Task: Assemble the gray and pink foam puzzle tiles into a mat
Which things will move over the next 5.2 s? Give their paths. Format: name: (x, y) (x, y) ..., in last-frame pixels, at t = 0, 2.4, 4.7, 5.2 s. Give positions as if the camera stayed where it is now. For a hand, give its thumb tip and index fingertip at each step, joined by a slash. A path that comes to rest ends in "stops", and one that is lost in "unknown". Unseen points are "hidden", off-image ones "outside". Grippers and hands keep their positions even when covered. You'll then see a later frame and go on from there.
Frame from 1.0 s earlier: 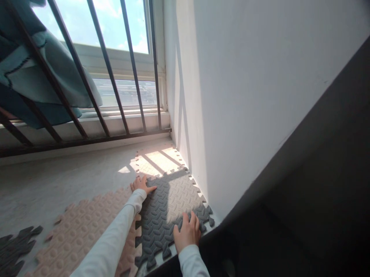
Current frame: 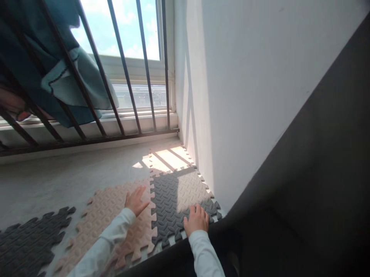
gray foam puzzle tile: (28, 246) (129, 165) (126, 167) (125, 168)
left hand: (146, 201)/(144, 187) (141, 171)/(146, 166) (152, 168)/(153, 165) (152, 162)/(152, 158)

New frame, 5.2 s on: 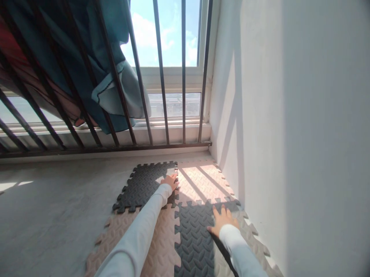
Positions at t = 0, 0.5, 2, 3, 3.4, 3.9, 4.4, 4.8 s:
right hand: (211, 229)/(214, 206) (211, 230)/(214, 206) (210, 230)/(214, 207) outside/(207, 263) outside/(207, 266) stops

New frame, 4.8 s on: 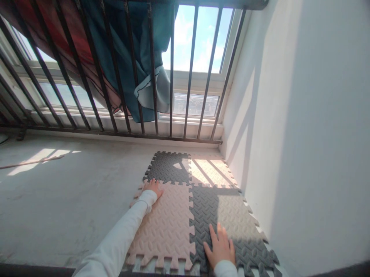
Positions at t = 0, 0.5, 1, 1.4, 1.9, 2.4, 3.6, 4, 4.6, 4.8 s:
left hand: (164, 190)/(158, 181) (193, 193)/(191, 186) (155, 187)/(149, 183) (188, 193)/(185, 186) (193, 197)/(192, 187) (188, 217)/(184, 205) (153, 188)/(147, 178) (150, 175)/(144, 172) (154, 179)/(151, 172) (167, 186)/(165, 178)
right hand: (209, 245)/(211, 227) (208, 246)/(209, 227) (204, 243)/(207, 226) (200, 242)/(205, 226) (200, 244)/(204, 226) (210, 245)/(213, 228) (184, 208)/(190, 188) (181, 209)/(186, 191) stops

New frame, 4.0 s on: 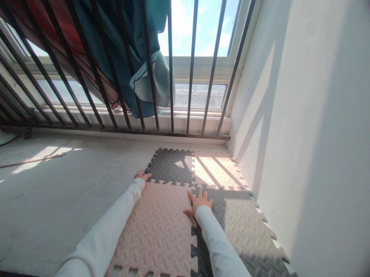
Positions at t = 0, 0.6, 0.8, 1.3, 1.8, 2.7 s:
left hand: (149, 174)/(143, 170) (153, 178)/(151, 170) (168, 186)/(166, 177) (190, 193)/(191, 184) (204, 210)/(203, 193) outside/(180, 246)
right hand: (182, 213)/(188, 191) (182, 213)/(189, 191) (184, 212)/(189, 192) (215, 238)/(218, 216) outside/(219, 249) outside/(206, 252)

